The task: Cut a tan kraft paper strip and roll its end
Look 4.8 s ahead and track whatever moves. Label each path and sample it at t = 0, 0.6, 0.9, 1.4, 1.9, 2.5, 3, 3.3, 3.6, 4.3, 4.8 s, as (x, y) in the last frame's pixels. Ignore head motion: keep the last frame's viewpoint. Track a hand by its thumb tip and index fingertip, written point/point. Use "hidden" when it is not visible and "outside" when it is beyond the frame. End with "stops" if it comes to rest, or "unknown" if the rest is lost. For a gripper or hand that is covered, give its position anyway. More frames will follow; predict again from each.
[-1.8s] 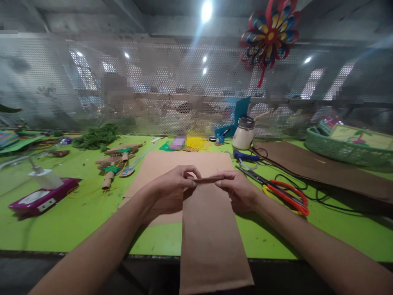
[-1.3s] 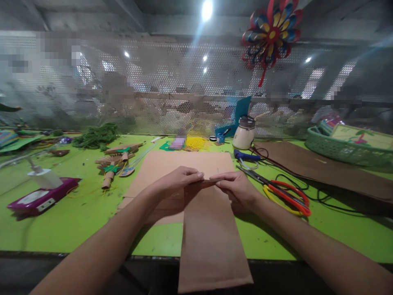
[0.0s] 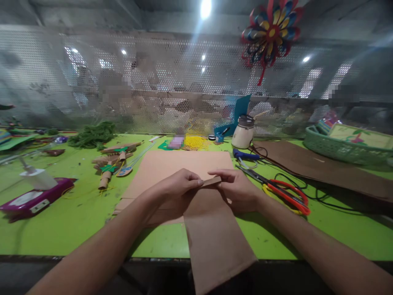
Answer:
tan kraft paper strip: (215, 232) (213, 223) (212, 220) (211, 225) (210, 222) (211, 232) (215, 226) (212, 223) (212, 223) (209, 238) (207, 232)
left hand: (208, 184)/(196, 194) (206, 181)/(207, 184) (206, 181)/(209, 182) (209, 181)/(208, 182) (200, 180)/(201, 182) (205, 186)/(205, 189) (192, 188)/(189, 190) (191, 185)/(188, 187) (202, 180)/(194, 191) (211, 195)/(217, 197) (207, 184)/(208, 189)
right hand: (215, 186)/(208, 175) (218, 181)/(218, 181) (217, 179)/(217, 181) (216, 181)/(212, 178) (216, 178)/(218, 181) (210, 184)/(211, 186) (216, 181)/(220, 183) (219, 180)/(220, 181) (216, 180)/(218, 181) (218, 195)/(210, 193) (209, 193)/(216, 205)

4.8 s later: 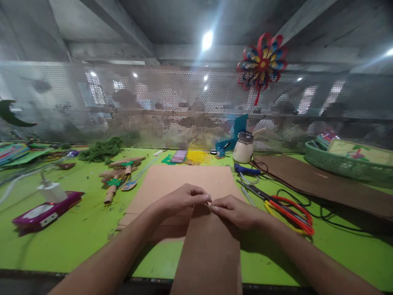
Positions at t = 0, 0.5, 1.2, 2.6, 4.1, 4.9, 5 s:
tan kraft paper strip: (209, 250) (208, 243) (208, 243) (202, 248) (208, 247) (218, 250) (217, 251)
left hand: (210, 200)/(210, 204) (207, 197)/(202, 197) (201, 200)/(206, 199) (213, 205)/(210, 212) (208, 202)/(206, 209) (211, 207)/(209, 210) (210, 206)/(210, 209)
right hand: (211, 209)/(219, 221) (215, 201)/(212, 199) (220, 203)/(214, 196) (215, 199)/(211, 194) (216, 198)/(216, 197) (221, 192)/(214, 192) (220, 196)/(213, 194)

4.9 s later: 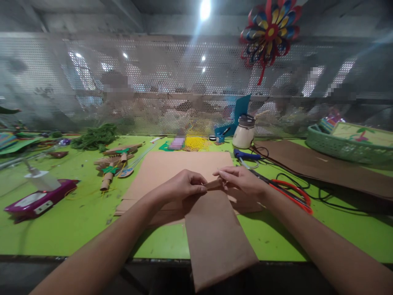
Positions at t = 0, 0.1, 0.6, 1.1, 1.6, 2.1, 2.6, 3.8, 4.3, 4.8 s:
tan kraft paper strip: (216, 232) (214, 233) (215, 235) (220, 235) (221, 230) (226, 228) (222, 224) (226, 240) (215, 241) (213, 229)
left hand: (208, 192)/(207, 195) (208, 191)/(208, 194) (207, 191)/(210, 194) (210, 192)/(209, 193) (204, 191)/(201, 194) (209, 190)/(204, 196) (204, 189)/(198, 193) (213, 199)/(215, 204) (213, 189)/(213, 195) (207, 190)/(206, 193)
right hand: (218, 178)/(212, 178) (218, 181)/(210, 179) (216, 183)/(213, 185) (215, 187)/(215, 191) (218, 184)/(221, 189) (216, 189)/(216, 190) (220, 183)/(218, 189) (225, 197)/(217, 193) (217, 194)/(214, 200) (217, 191)/(207, 188)

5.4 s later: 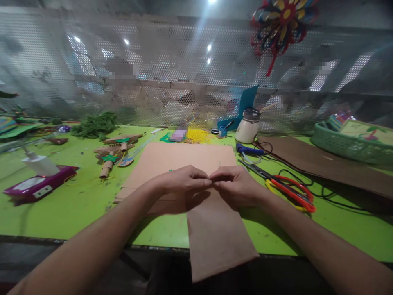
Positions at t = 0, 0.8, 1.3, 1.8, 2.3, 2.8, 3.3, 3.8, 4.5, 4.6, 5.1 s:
tan kraft paper strip: (217, 229) (213, 224) (211, 222) (210, 219) (207, 219) (210, 216) (213, 216) (212, 215) (210, 219) (209, 218) (205, 220)
left hand: (210, 184)/(207, 192) (213, 183)/(213, 191) (213, 182)/(209, 189) (212, 181)/(209, 189) (208, 182)/(205, 189) (204, 180)/(199, 189) (200, 183)/(197, 189) (199, 182)/(199, 187) (201, 181)/(204, 184) (201, 180)/(204, 184) (203, 182)/(207, 184)
right hand: (215, 184)/(208, 182) (224, 182)/(213, 172) (216, 179)/(214, 174) (218, 178)/(217, 173) (218, 170)/(224, 184) (217, 177)/(222, 182) (218, 178)/(223, 183) (218, 178)/(222, 182) (217, 183)/(217, 188) (218, 183)/(217, 188) (215, 184)/(214, 190)

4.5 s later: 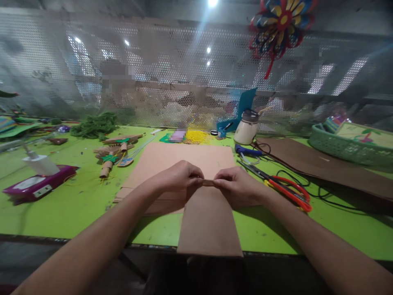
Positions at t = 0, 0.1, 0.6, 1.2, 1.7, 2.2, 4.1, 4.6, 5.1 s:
tan kraft paper strip: (209, 218) (208, 218) (204, 219) (199, 219) (200, 218) (202, 212) (208, 209) (207, 209) (224, 217)
left hand: (200, 181)/(203, 184) (200, 180)/(203, 184) (202, 182)/(206, 184) (205, 180)/(205, 184) (196, 181)/(197, 187) (196, 178)/(196, 182) unknown

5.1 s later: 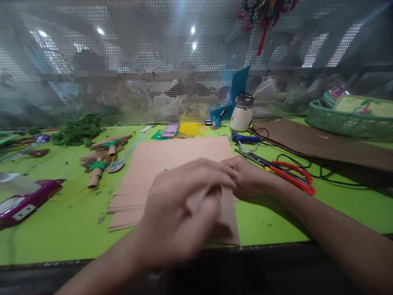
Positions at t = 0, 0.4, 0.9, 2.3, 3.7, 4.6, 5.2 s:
tan kraft paper strip: (226, 213) (207, 215) (213, 213) (217, 209) (197, 212) (205, 205) (206, 205)
left hand: (215, 178)/(225, 176) (207, 164)/(205, 175) (204, 177)/(204, 185) (196, 175)/(197, 183) (201, 162)/(207, 169) (200, 172)/(202, 171) (201, 172)/(205, 177)
right hand: (220, 174)/(221, 181) (217, 177)/(218, 184) (215, 174)/(215, 181) (218, 168)/(220, 172) (215, 177)/(214, 184) (213, 174)/(207, 170) (213, 174)/(207, 172)

